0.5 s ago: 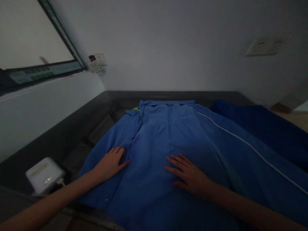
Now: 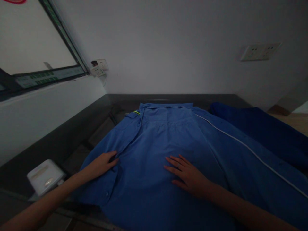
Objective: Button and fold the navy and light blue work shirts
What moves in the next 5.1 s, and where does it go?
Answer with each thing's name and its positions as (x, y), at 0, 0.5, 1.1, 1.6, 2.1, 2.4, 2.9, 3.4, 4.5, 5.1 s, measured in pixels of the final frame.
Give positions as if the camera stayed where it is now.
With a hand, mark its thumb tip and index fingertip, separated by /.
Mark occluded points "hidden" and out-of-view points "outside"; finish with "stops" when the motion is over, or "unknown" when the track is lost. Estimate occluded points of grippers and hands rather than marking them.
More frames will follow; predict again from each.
light blue work shirt: (169, 149) (172, 147) (176, 147) (173, 154) (174, 161) (175, 170) (172, 171) (171, 168) (167, 145) (170, 144)

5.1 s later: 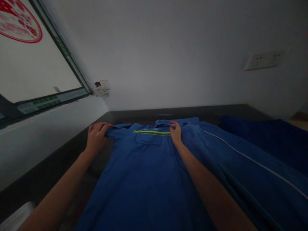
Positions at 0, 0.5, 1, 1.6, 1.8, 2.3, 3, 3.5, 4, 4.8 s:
light blue work shirt: (178, 172) (179, 173) (178, 171) (178, 173) (177, 174) (177, 175) (177, 173) (179, 191) (189, 216) (184, 207)
left hand: (108, 133)/(113, 127) (117, 142)/(119, 138) unknown
right hand: (171, 128)/(170, 123) (168, 132)/(165, 127) (167, 132)/(164, 129) (165, 131)/(164, 130) (168, 129)/(167, 129) (171, 132)/(169, 128) (163, 169)/(163, 155) (171, 200)/(168, 184) outside outside

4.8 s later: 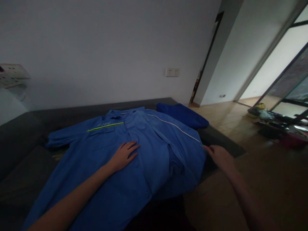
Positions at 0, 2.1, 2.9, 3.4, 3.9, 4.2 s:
left hand: (136, 154)/(140, 146) outside/(128, 229) (128, 134)/(130, 133) (137, 120)/(133, 117) unknown
right hand: (202, 146)/(206, 153) (211, 138)/(215, 134) (155, 164)/(144, 161) (129, 226)/(118, 224) (156, 222)/(139, 215) (159, 228)/(142, 220)

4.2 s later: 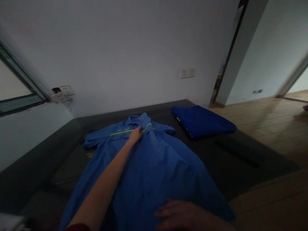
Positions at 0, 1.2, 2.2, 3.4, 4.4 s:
light blue work shirt: (143, 162) (143, 157) (144, 155) (145, 152) (143, 154)
left hand: (142, 131)/(143, 127) (145, 127)/(143, 123) (145, 125)/(145, 123) (144, 125)/(143, 120) (135, 126)/(138, 124)
right hand: outside/(154, 228) (177, 111)/(173, 111) (176, 119)/(179, 118) (175, 111)/(173, 105) (156, 134)/(155, 131)

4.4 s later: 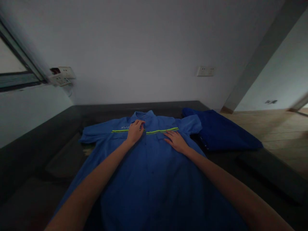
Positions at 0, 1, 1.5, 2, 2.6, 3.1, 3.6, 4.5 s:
light blue work shirt: (147, 159) (148, 166) (149, 169) (151, 172) (151, 170) (151, 166) stops
right hand: (165, 139)/(163, 134) (231, 213)/(232, 213) outside/(226, 185) (262, 220)/(248, 202) (255, 217)/(243, 204) unknown

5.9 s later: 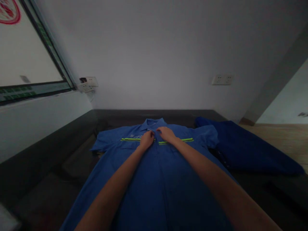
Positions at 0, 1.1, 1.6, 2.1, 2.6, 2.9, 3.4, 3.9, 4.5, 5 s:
right hand: (161, 133)/(156, 131) (157, 131)/(156, 130) (157, 131)/(155, 125) (155, 140)/(156, 136) (157, 140)/(157, 138) (157, 138)/(157, 137) (159, 136)/(158, 136) stops

